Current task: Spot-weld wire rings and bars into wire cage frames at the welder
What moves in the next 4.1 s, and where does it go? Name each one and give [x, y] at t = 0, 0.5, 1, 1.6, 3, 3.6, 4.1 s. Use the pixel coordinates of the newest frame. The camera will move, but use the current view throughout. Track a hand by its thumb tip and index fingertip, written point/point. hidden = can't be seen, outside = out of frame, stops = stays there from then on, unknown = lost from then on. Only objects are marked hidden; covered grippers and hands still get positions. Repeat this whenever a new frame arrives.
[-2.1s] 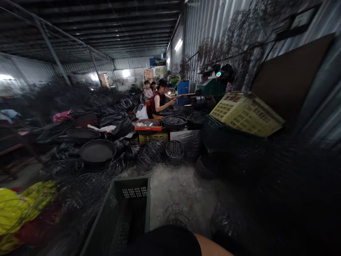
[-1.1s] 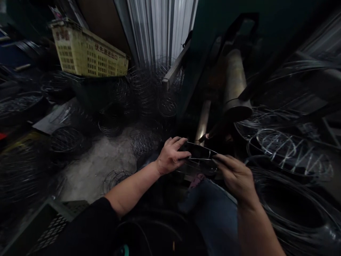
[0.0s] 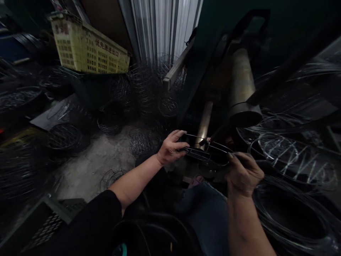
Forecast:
left hand: [186, 151]/[188, 147] [186, 148]/[188, 144] [186, 149]/[188, 141] [214, 174]/[204, 152] [202, 158]/[199, 152] [193, 148]/[194, 149] [192, 143]/[194, 149]
right hand: [228, 153]/[233, 156] [228, 149]/[233, 152] [227, 150]/[232, 152] [228, 172]/[232, 169] [217, 162]/[218, 160] [218, 168]/[216, 166] [220, 162]/[218, 160]

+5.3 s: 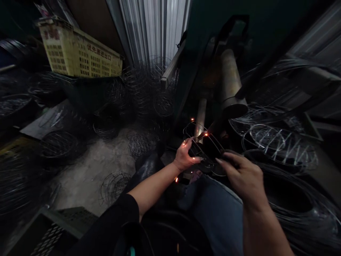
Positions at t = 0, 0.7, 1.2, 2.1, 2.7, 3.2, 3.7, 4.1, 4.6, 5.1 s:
left hand: [203, 160]/[196, 139] [199, 153]/[190, 138] [202, 156]/[195, 144] [196, 149]/[191, 146] [195, 150]/[191, 147] [198, 149]/[196, 148] unknown
right hand: [219, 160]/[220, 156] [218, 155]/[216, 153] [223, 166]/[227, 165] [216, 152]/[213, 151] [214, 148]/[211, 150] [215, 143]/[213, 145] [224, 166]/[223, 161] [216, 159]/[213, 157] [218, 158]/[213, 156] [217, 151]/[215, 151]

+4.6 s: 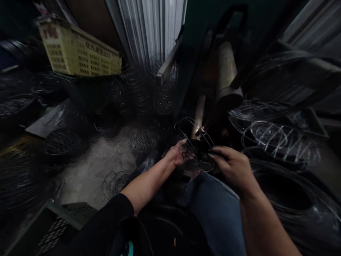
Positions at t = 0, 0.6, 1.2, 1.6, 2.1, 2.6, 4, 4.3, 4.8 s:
round wire cage frame: [195, 144] [197, 140] [202, 147] [199, 141] [197, 139] stops
left hand: [185, 138]/[188, 145] [188, 136]/[192, 144] [199, 158]/[196, 140] [196, 154]/[190, 136] [195, 152]/[190, 135] [195, 148]/[190, 132] [194, 144]/[185, 135] [197, 143]/[188, 139] [197, 143]/[188, 139]
right hand: [212, 152]/[208, 151] [212, 146]/[210, 145] [216, 163]/[217, 161] [209, 146]/[216, 136] [208, 145]/[216, 135] [206, 141]/[213, 132] [213, 139]/[217, 137] [214, 134]/[218, 132] [211, 134]/[217, 131]

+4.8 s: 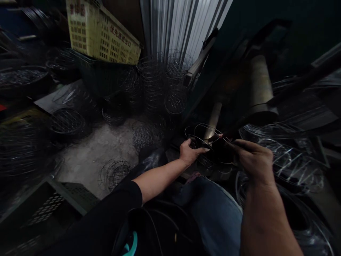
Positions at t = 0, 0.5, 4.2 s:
round wire cage frame: [210, 145] [211, 146] [290, 160]
left hand: [210, 149]/[199, 143] [208, 149]/[199, 142] [132, 142]/[138, 138]
right hand: [228, 143]/[233, 142] [229, 144]/[233, 142] [225, 254]/[229, 235]

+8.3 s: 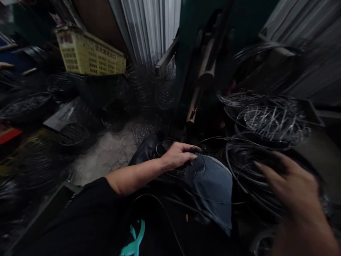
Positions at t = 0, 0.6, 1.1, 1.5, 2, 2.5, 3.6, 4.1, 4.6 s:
round wire cage frame: [178, 160] [175, 149] [184, 136] [188, 130] [191, 129] [193, 124] [194, 122] [196, 124] [190, 121]
thin wire ring: [218, 147] [175, 134] [186, 123] [190, 119] [191, 118] [193, 115] [195, 113] [198, 117] [190, 115]
left hand: [198, 158]/[203, 152] [160, 149]/[164, 133] [172, 134]/[178, 129] [177, 129]/[181, 129] [176, 127]/[178, 127] [178, 124]/[180, 122] [178, 120]/[178, 111] [195, 135]/[183, 122] unknown
right hand: [259, 166]/[264, 158] [178, 124]/[179, 124] [197, 128]/[200, 129] [200, 127]/[199, 128] [205, 124]/[208, 124] [206, 118]/[210, 120] [211, 119]/[215, 118] [210, 130]/[213, 131] [199, 121]/[199, 124]

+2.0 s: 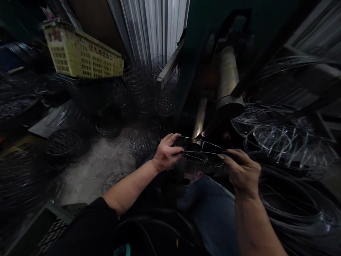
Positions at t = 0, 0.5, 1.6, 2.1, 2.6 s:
round wire cage frame: [200, 157] [202, 151] [203, 147] [205, 148] [199, 148]
thin wire ring: [201, 143] [203, 139] [205, 137] [208, 140] [201, 141]
left hand: [181, 152]/[183, 151] [184, 148]/[186, 146] [183, 144]/[184, 134] [204, 161]/[189, 142] unknown
right hand: [219, 154]/[223, 154] [220, 146]/[225, 149] [226, 146]/[230, 144] [225, 162]/[228, 162] [212, 152]/[212, 154]

